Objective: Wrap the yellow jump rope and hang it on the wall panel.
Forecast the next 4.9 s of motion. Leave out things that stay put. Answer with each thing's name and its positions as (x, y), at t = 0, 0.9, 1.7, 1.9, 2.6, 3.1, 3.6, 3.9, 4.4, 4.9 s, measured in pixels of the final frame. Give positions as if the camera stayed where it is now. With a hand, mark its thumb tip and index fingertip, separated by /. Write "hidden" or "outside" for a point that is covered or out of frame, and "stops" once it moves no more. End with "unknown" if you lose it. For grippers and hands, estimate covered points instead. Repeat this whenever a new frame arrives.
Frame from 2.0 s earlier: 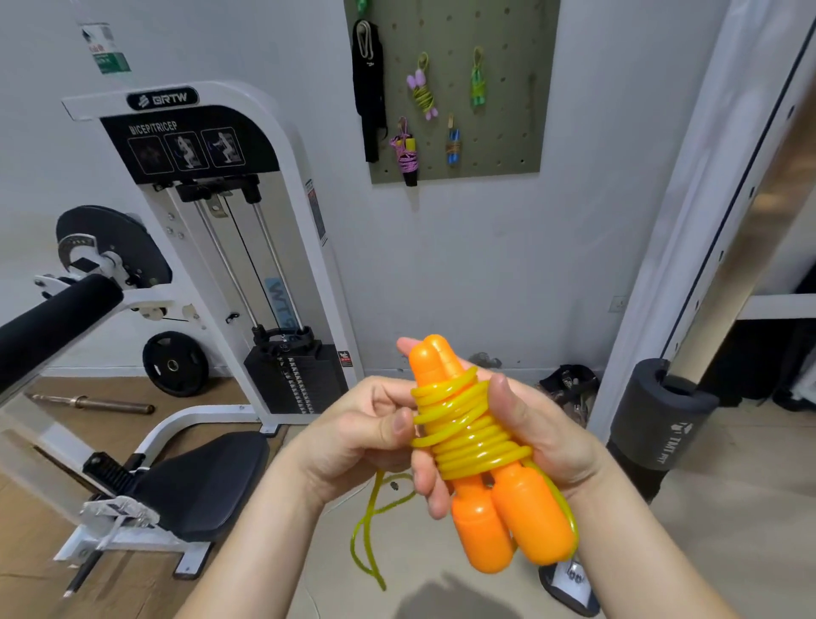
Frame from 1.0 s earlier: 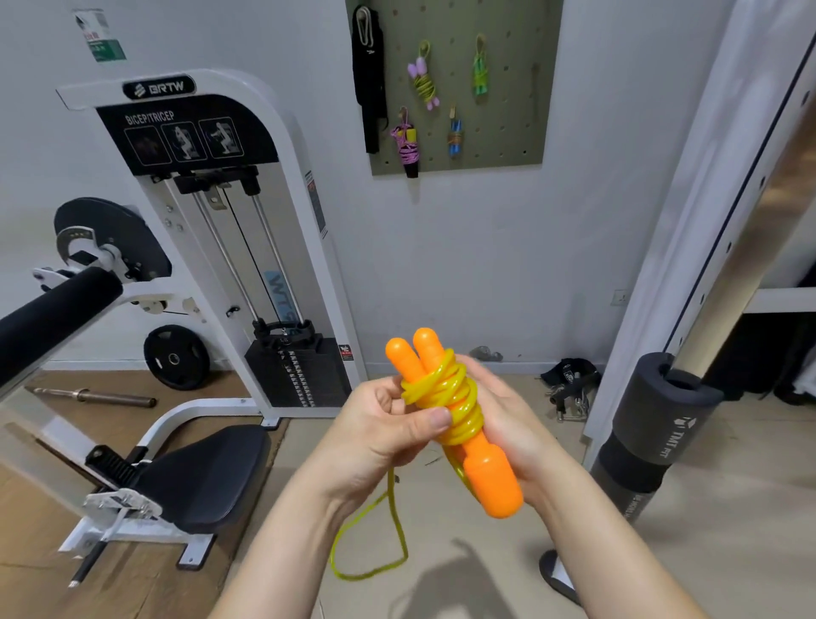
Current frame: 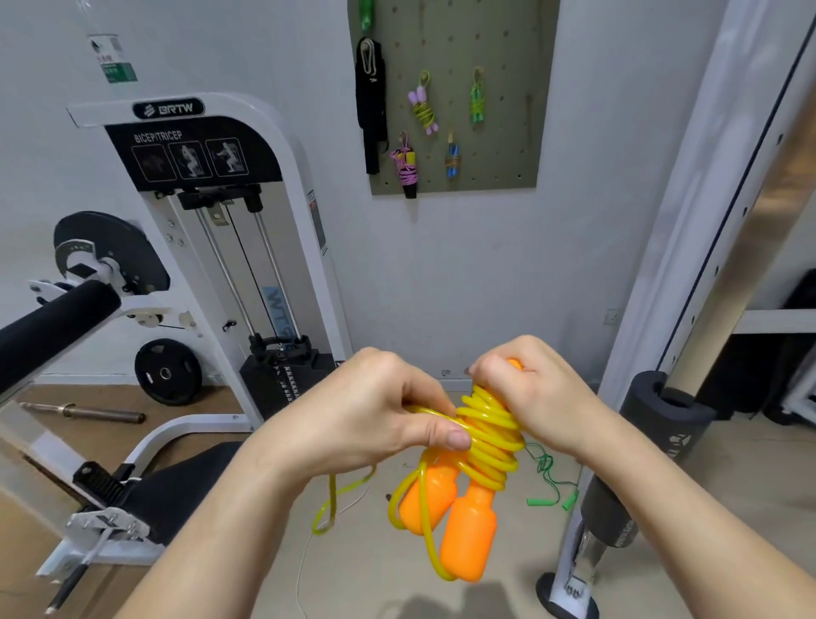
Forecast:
yellow jump rope with orange handles: (472, 459) (450, 373) (452, 366) (457, 366) (416, 402) (457, 396) (436, 375) (427, 374) (428, 380) (434, 375)
left hand: (475, 438)/(464, 421) (446, 447)/(441, 436) (416, 377)/(428, 389) (437, 399)/(430, 413) (429, 428)/(424, 411) (388, 382)/(411, 380) (393, 426)/(393, 436) (397, 408)/(400, 395) (418, 393)/(422, 385) (448, 401)/(407, 359)
right hand: (469, 366)/(509, 383) (505, 332)/(514, 368) (498, 341)/(507, 361) (505, 352)/(505, 369) (376, 391)/(389, 369) (443, 391)/(414, 369) (407, 418)/(415, 373) (395, 406)/(418, 360) (394, 415)/(425, 379) (411, 400)/(448, 376)

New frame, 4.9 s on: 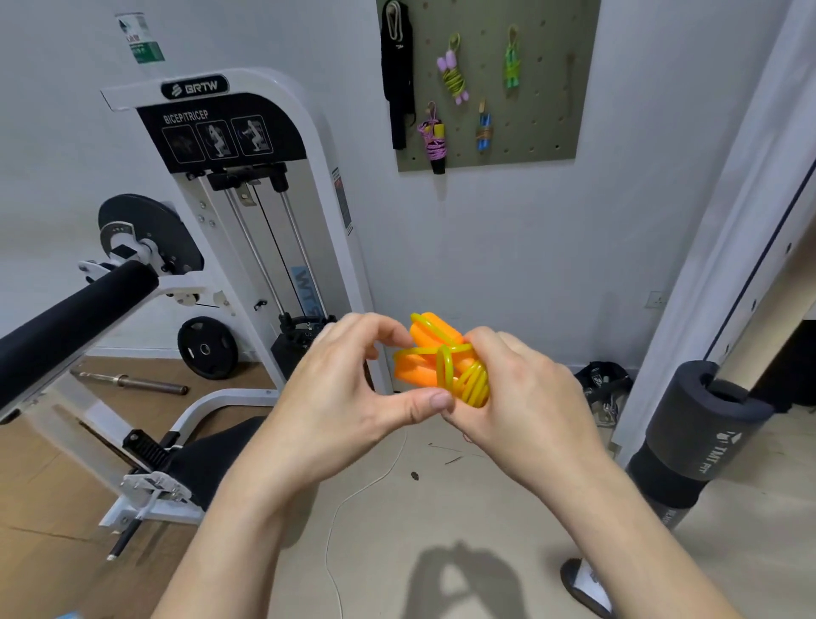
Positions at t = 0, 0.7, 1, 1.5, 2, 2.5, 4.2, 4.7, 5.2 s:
yellow jump rope with orange handles: (449, 364) (435, 368) (430, 378) (437, 413) (448, 434) (438, 402) (223, 250) (256, 260) (288, 257)
left hand: (462, 395)/(420, 347) (429, 371)/(426, 368) (412, 366)/(388, 367) (391, 403)/(400, 392) (382, 407)/(403, 380) (393, 327)/(416, 360) (228, 235)/(235, 231) (266, 244)/(251, 240) (304, 233)/(283, 246)
right hand: (425, 389)/(465, 365) (435, 391)/(455, 359) (419, 415)/(446, 383) (420, 461)/(428, 420) (441, 438)/(405, 420) (428, 409)/(408, 378) (195, 257)/(222, 235) (229, 242)/(236, 241) (284, 253)/(268, 238)

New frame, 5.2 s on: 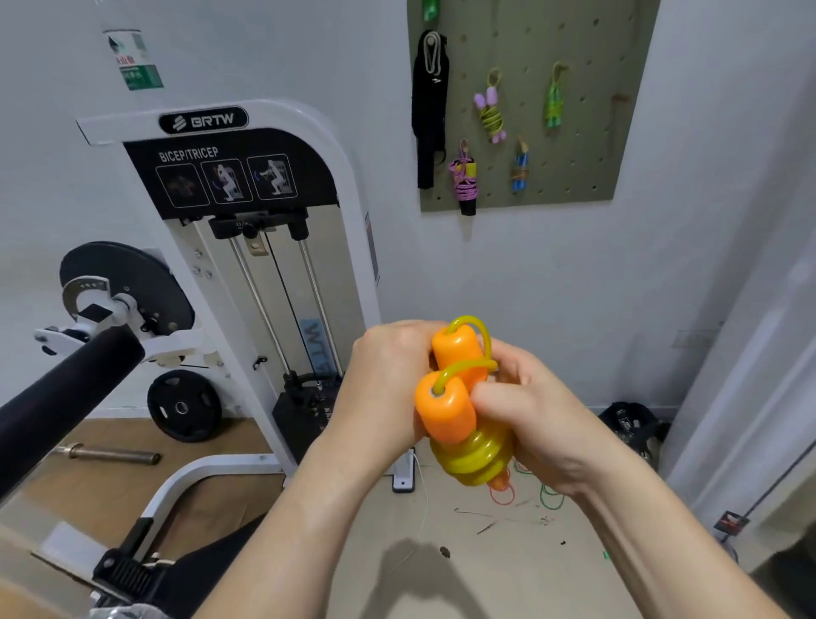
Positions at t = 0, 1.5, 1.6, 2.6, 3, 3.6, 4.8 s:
yellow jump rope with orange handles: (465, 408) (537, 345) (527, 346) (529, 372) (518, 376) (551, 364) (582, 203)
left hand: (486, 366)/(448, 387) (499, 321)/(482, 326) (507, 323)/(482, 342) (503, 340)/(516, 354) (473, 343)/(464, 351) (520, 327)/(509, 328) (583, 174)/(576, 178)
right hand: (453, 399)/(435, 381) (527, 348)/(540, 353) (516, 354)/(531, 355) (538, 369)/(521, 368) (521, 373)/(511, 376) (528, 349)/(554, 290) (572, 190)/(594, 165)

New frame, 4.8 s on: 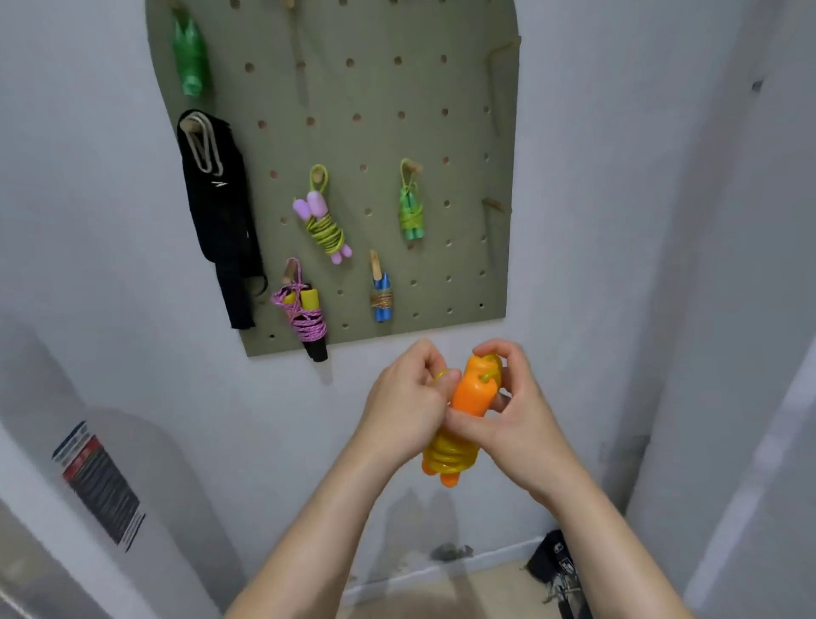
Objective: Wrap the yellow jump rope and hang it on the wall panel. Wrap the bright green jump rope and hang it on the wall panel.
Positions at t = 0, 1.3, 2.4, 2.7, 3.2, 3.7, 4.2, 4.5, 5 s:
yellow jump rope with orange handles: (462, 419) (510, 239) (494, 224) stops
left hand: (454, 367)/(442, 379) (508, 207)/(509, 205) (481, 205)/(479, 205) (465, 233)/(477, 228) (416, 374)/(431, 374) (422, 579)/(435, 579) outside outside outside
right hand: (437, 411)/(470, 356) (533, 219)/(526, 213) (505, 210)/(516, 186) (514, 237)/(517, 225) (447, 370)/(441, 369) (495, 590)/(489, 572) outside outside outside

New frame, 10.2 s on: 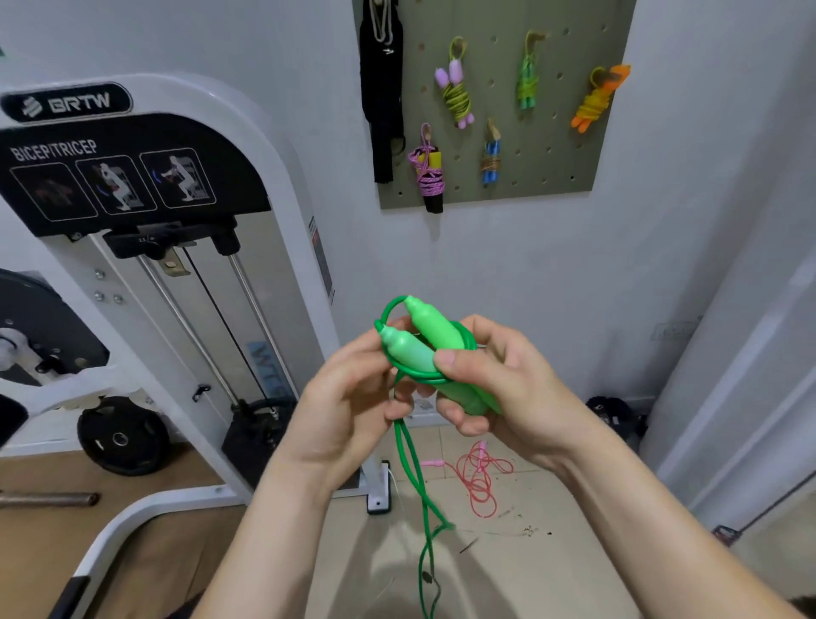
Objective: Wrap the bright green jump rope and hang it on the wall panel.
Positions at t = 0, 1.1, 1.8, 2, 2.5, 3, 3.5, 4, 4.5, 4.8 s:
bright green jump rope with dark green cord: (436, 357) (438, 367) (451, 359) (459, 345) (441, 398) (424, 440) (449, 337) (433, 366) (448, 423) (430, 443)
left hand: (412, 367)/(435, 329) (439, 332)/(458, 370) (453, 363)/(453, 411) (449, 390)/(442, 400) (447, 369)/(432, 364) (457, 400)/(451, 395) (434, 362)/(452, 374) (458, 408)/(432, 426) (452, 427)/(433, 413) (448, 401)/(453, 389)
right hand: (434, 363)/(443, 350) (453, 334)/(444, 390) (465, 332)/(483, 353) (468, 324)/(495, 335) (433, 340)/(456, 372) (405, 438)/(445, 384) (462, 301)/(468, 326) (480, 313)/(483, 354) (431, 345)/(461, 379) (413, 346)/(444, 395)

